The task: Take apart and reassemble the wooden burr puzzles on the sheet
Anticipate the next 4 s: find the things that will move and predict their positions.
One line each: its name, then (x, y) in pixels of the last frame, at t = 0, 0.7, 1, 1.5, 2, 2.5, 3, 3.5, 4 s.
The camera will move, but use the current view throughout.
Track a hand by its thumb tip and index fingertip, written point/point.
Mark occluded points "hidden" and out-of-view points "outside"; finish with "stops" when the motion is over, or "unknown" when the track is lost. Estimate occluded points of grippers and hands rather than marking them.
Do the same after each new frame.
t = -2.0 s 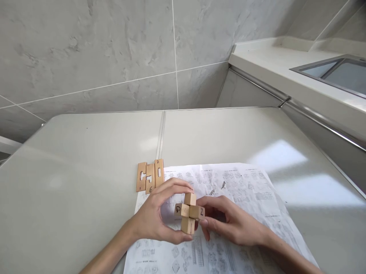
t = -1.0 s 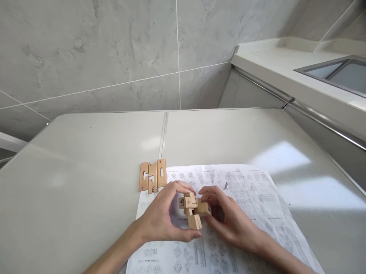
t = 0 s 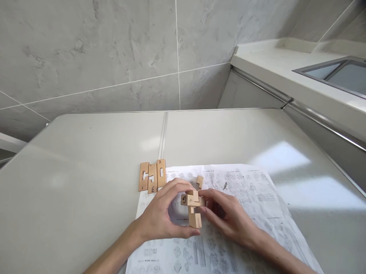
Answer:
pale notched wooden bar marked 1: (193, 209) (184, 195) (183, 190) (186, 196) (177, 191) (167, 185) stops
pale notched wooden bar marked 2: (199, 184) (199, 184) (199, 184) (194, 195) (184, 192) (174, 188) stops
pale notched wooden bar marked 3: (192, 200) (207, 181) (212, 181) (201, 194) (182, 194) (183, 189) stops
left hand: (202, 239)/(197, 195) (190, 208)/(185, 181) (187, 200)/(184, 179) (192, 207)/(196, 182) (187, 195)/(191, 183) (185, 203)/(193, 207) (187, 235)/(185, 248) (187, 228)/(190, 245) (184, 190)/(195, 184)
right hand: (201, 208)/(196, 202) (215, 184)/(217, 197) (217, 186)/(225, 196) (205, 196)/(207, 199) (204, 208)/(187, 199) (207, 203)/(193, 203) (215, 210)/(212, 223) (213, 209)/(209, 223) (215, 210)/(208, 221)

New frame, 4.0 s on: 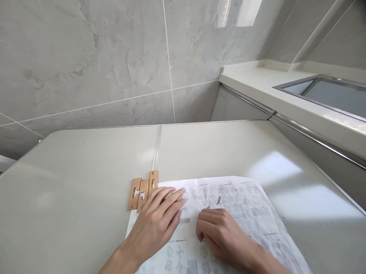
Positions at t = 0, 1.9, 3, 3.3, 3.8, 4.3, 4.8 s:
brown wooden plate with C-shaped slot: (134, 194) (134, 194) (133, 193) (134, 188) (133, 190) (142, 202) (171, 198)
brown notched wooden plate marked 3: (143, 195) (143, 195) (141, 189) (142, 186) (141, 187) (149, 198) (210, 207)
brown wooden plate with oval slot: (153, 182) (153, 182) (152, 184) (152, 183) (151, 183) (164, 192) (225, 204)
left hand: (177, 209)/(188, 202) (170, 228)/(183, 243) (146, 199)/(147, 170) (148, 193)/(150, 169) (150, 193)/(151, 170) (162, 207)/(160, 172) (227, 227)/(220, 179)
right hand: (210, 230)/(203, 244) (208, 230)/(203, 239) (209, 232)/(202, 239) (209, 232)/(201, 239) (208, 232)/(202, 239) (198, 220)/(195, 221) (215, 181)/(198, 188)

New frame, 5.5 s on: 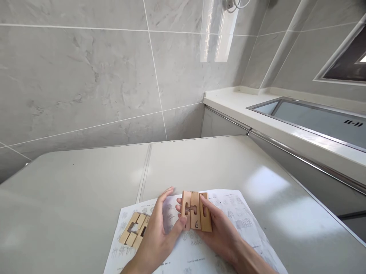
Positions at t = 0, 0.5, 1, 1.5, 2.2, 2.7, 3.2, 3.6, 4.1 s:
brown wooden plate with C-shaped slot: (186, 209) (184, 210) (186, 213) (199, 209) (200, 232) hidden hidden hidden hidden
brown notched wooden plate marked 3: (195, 210) (194, 211) (194, 216) (190, 232) (182, 224) (184, 228) (183, 220) (180, 217) (179, 218)
brown wooden plate with oval slot: (205, 212) (204, 216) (205, 214) (211, 207) (205, 214) (201, 220) (201, 215) (194, 210) (194, 213)
left hand: (181, 214)/(171, 191) (194, 220)/(181, 217) (195, 225)/(179, 214) (194, 229)/(192, 230) (174, 217)/(179, 234) (180, 225)/(185, 237) (172, 219)/(184, 225) (171, 216)/(182, 225) (171, 216)/(180, 223)
right hand: (198, 194)/(185, 197) (194, 201)/(180, 199) (200, 199)/(189, 193) (206, 190)/(198, 187) (202, 195)/(190, 200) (200, 202)/(187, 204) (203, 202)/(192, 193) (196, 210)/(188, 192) (194, 212)/(189, 195)

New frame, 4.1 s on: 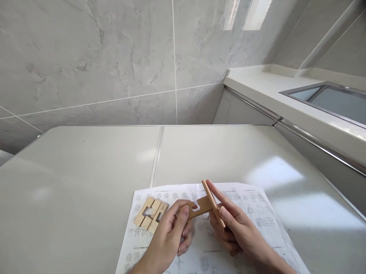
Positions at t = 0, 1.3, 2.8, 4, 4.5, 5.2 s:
brown wooden plate with C-shaped slot: hidden hidden hidden (241, 203) (240, 208) (228, 219)
brown notched wooden plate marked 3: (198, 208) (214, 229) (213, 236) (203, 227) (203, 228) (206, 225)
brown wooden plate with oval slot: (213, 204) (218, 234) (219, 237) (202, 230) (203, 230) (212, 234)
left hand: (190, 206)/(197, 212) (201, 225)/(212, 235) (198, 228)/(207, 238) (189, 208)/(193, 226) (189, 208)/(194, 226) (200, 218)/(207, 231)
right hand: (217, 205)/(205, 183) (210, 209)/(207, 240) (212, 217)/(212, 236) (235, 181)/(232, 201) (238, 184)/(238, 202) (227, 193)/(235, 215)

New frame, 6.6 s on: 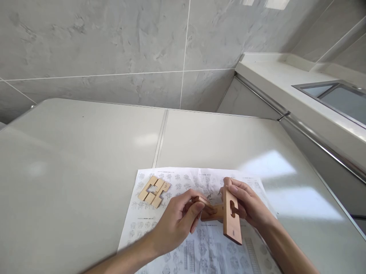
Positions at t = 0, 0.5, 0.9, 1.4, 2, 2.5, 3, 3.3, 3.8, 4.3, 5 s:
brown wooden plate with C-shaped slot: (232, 213) (223, 214) (220, 215) (220, 213) (214, 214) (209, 213) (208, 222) (203, 222) (198, 227) (199, 223) (235, 168)
brown notched wooden plate marked 3: (206, 205) (206, 204) (207, 205) (208, 205) (210, 204) (207, 204) (204, 212) (203, 212) (198, 211) (202, 216) (235, 170)
brown wooden plate with oval slot: (214, 212) (213, 212) (217, 211) (222, 207) (218, 206) (216, 206) (215, 213) (210, 210) (207, 219) (209, 218) (233, 171)
left hand: (205, 200)/(207, 213) (203, 198)/(206, 211) (202, 198)/(207, 210) (202, 197)/(209, 209) (199, 196)/(206, 198) (214, 236)/(202, 185) (224, 252)/(205, 190) (213, 241)/(201, 191) (213, 232)/(198, 188) (218, 233)/(206, 195) (200, 209)/(208, 206)
right hand: (226, 184)/(235, 200) (222, 187)/(231, 200) (217, 189)/(225, 203) (219, 184)/(226, 200) (213, 187)/(221, 204) (213, 188)/(219, 204) (208, 192)/(213, 208) (208, 196)/(213, 213) (204, 202)/(213, 216) (207, 199)/(212, 214) (248, 164)/(249, 173)

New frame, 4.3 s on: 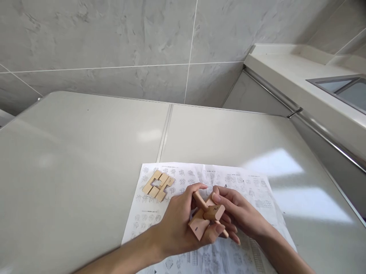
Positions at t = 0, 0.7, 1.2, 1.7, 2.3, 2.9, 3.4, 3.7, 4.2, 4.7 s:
pale notched wooden bar marked 1: (151, 182) (151, 182) (151, 182) (151, 182) (153, 189) (165, 189) (175, 188) (180, 188) (172, 187) (183, 185)
pale notched wooden bar marked 2: (159, 185) (159, 185) (159, 185) (159, 185) (161, 186) (187, 193) (194, 191) stops
pale notched wooden bar marked 3: (165, 188) (165, 188) (165, 188) (165, 188) (165, 189) (193, 193) (200, 191) stops
brown wooden plate with C-shaped slot: (203, 218) (241, 165) (246, 163) (248, 160) stops
brown notched wooden plate marked 3: (206, 211) (241, 167) (248, 164) (248, 159) stops
brown wooden plate with oval slot: (213, 213) (239, 167) (248, 166) (249, 163) stops
left hand: (222, 228)/(210, 190) (205, 204)/(212, 201) (192, 226)/(197, 239) (192, 236)/(196, 251) (168, 210)/(178, 173) (206, 220)/(203, 183) (212, 213)/(208, 183) (194, 217)/(201, 179) (182, 209)/(185, 178) (194, 208)/(190, 173)
right hand: (212, 195)/(216, 210) (256, 160)/(255, 170) (264, 159)/(261, 166) (275, 164)/(275, 162) (217, 190)/(211, 192) (216, 187)/(209, 188) (216, 187)/(209, 188) (215, 185)/(209, 188) (213, 188)/(208, 188) (197, 206)/(200, 179)

